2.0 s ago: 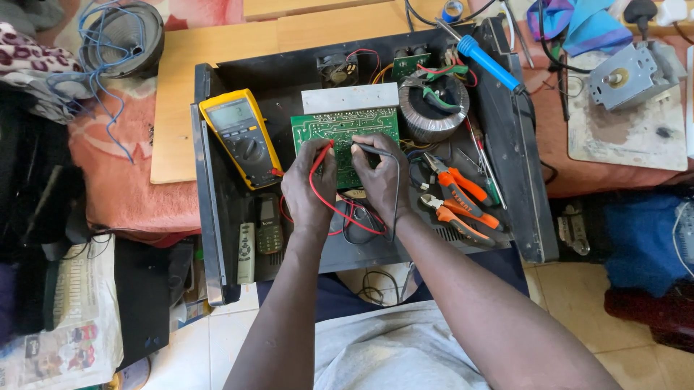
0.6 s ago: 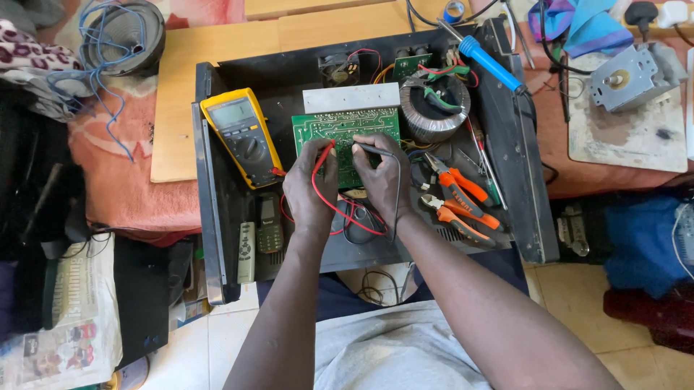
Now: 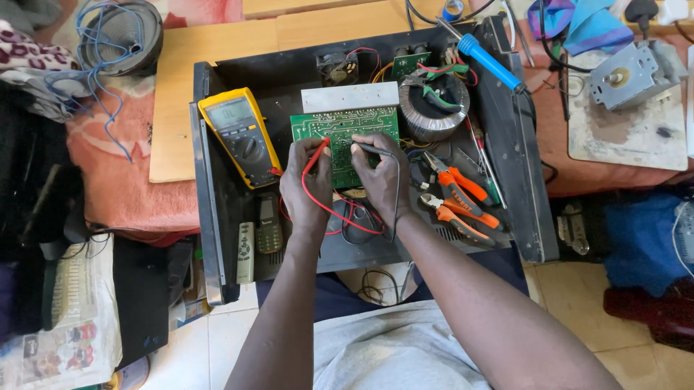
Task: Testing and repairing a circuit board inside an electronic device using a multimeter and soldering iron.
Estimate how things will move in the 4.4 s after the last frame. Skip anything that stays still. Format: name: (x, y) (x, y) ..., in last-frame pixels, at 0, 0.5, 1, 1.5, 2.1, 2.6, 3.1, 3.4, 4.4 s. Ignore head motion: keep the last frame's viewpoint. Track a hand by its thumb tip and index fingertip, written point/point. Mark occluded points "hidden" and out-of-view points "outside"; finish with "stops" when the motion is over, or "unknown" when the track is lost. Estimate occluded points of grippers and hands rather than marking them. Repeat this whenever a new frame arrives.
red multimeter probe: (319, 151) (321, 147) (323, 145) (323, 145) (323, 146) (324, 146) (336, 149) (337, 149) (355, 148)
black multimeter probe: (369, 147) (369, 148) (369, 147) (368, 147) (369, 148) (369, 147) (372, 145) (397, 128) (400, 131)
left hand: (325, 151)/(322, 141) (330, 146)/(327, 139) (332, 145)/(328, 136) (332, 144)/(327, 135) (332, 143)/(328, 136) (333, 145)/(330, 137) (343, 152)/(338, 143) (341, 153)/(339, 144) (356, 154)/(357, 143)
right hand: (355, 144)/(354, 136) (356, 144)/(354, 136) (355, 144)/(355, 135) (356, 146)/(354, 137) (355, 146)/(354, 137) (355, 145)/(356, 136) (356, 143)/(354, 134) (382, 127)/(380, 120) (384, 129)/(383, 122)

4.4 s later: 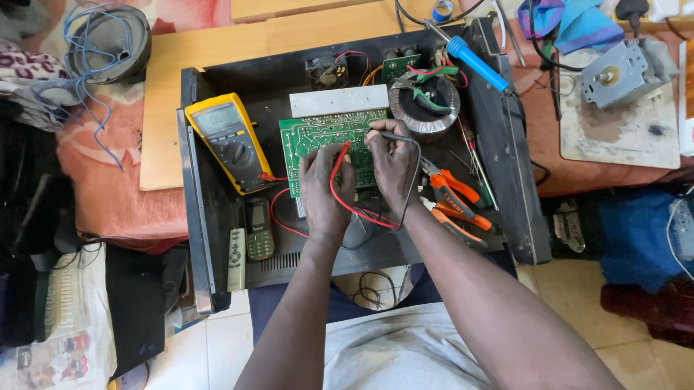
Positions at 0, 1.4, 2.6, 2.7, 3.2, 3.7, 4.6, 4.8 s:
red multimeter probe: (343, 154) (345, 149) (331, 171) (344, 175) (388, 193) (323, 221) (270, 192) (273, 184)
black multimeter probe: (388, 135) (384, 134) (366, 176) (362, 183) (407, 182) (334, 209) (263, 177) (270, 171)
left hand: (344, 160)/(345, 149) (348, 156)/(348, 147) (333, 186)/(330, 169) (342, 195)/(344, 174) (325, 225)/(332, 210) (337, 236)/(326, 215) (290, 182)/(280, 165) (293, 170)/(284, 147)
right hand: (372, 134)/(371, 127) (368, 129)/(367, 124) (359, 178)/(344, 153) (368, 191)/(351, 158) (386, 185)/(416, 158) (349, 222)/(346, 187) (350, 157)/(381, 122) (354, 145)/(386, 120)

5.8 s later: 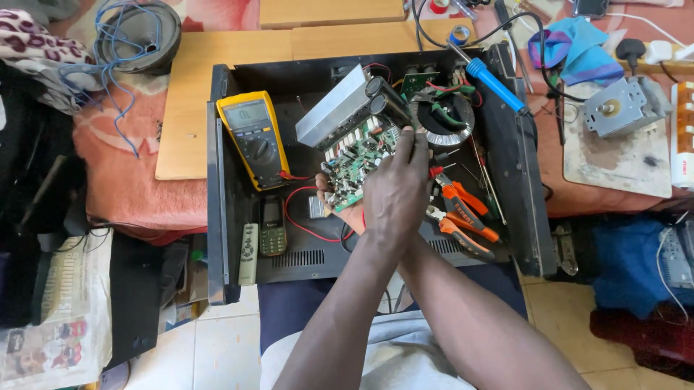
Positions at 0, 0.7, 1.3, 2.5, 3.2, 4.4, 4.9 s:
green circuit board with heatsink: (356, 141) (366, 141) (371, 139) (370, 146) stops
red multimeter probe: (437, 171) (408, 183) (387, 191) (328, 204) stops
left hand: (420, 165)/(419, 138) (424, 174)/(439, 150) (388, 198)/(381, 177) (343, 203)/(346, 192) stops
right hand: (370, 151)/(365, 144) (382, 165)/(375, 170) (390, 180)/(383, 191) (383, 197)/(380, 196) stops

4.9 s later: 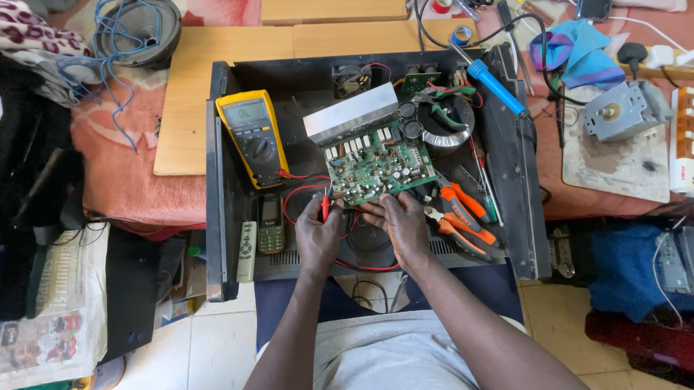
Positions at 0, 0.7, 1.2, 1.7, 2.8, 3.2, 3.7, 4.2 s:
red multimeter probe: (326, 204) (331, 196) (317, 164) (326, 166) (342, 170) (337, 159) (352, 148) (352, 147)
black multimeter probe: hidden (342, 187) (378, 173) (394, 161) (394, 162) (397, 165) (388, 165) (386, 164)
left hand: (341, 205)/(345, 194) (343, 189)/(347, 183) (326, 159)/(306, 151) (321, 173)/(335, 136) (335, 178)/(352, 140) (348, 155)/(342, 133) (363, 150)/(361, 140) (363, 155)/(362, 149)
right hand: (382, 199)/(378, 196) (360, 201)/(358, 190) (380, 173)/(377, 161) (383, 158)/(380, 149) (388, 164)/(382, 155) (386, 164)/(383, 157) (382, 170)/(377, 160) (382, 170)/(376, 160)

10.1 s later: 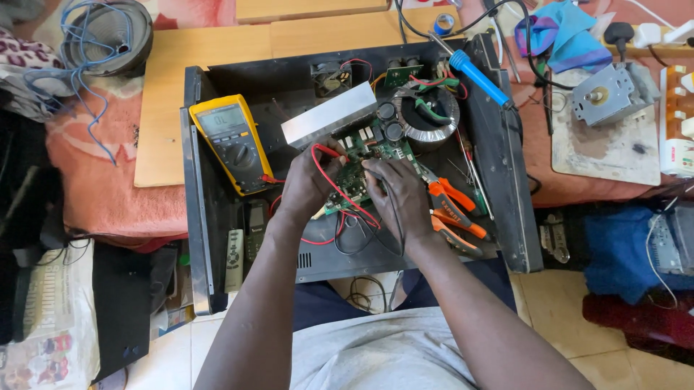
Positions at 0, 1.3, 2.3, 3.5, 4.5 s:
green circuit board with heatsink: (346, 145) (347, 148) (351, 166) (345, 168) (343, 169)
red multimeter probe: (327, 151) (314, 208) (310, 201) stops
black multimeter probe: (375, 174) (417, 161) (448, 189) (437, 186) (434, 186)
left hand: (347, 158)/(347, 153) (331, 206)/(323, 194) (321, 214)/(325, 206) (353, 222)/(330, 200) (347, 221)/(327, 203)
right hand: (367, 172)/(362, 165) (413, 160)/(408, 152) (419, 186)/(415, 167) (411, 184)/(409, 170) (406, 184)/(404, 169)

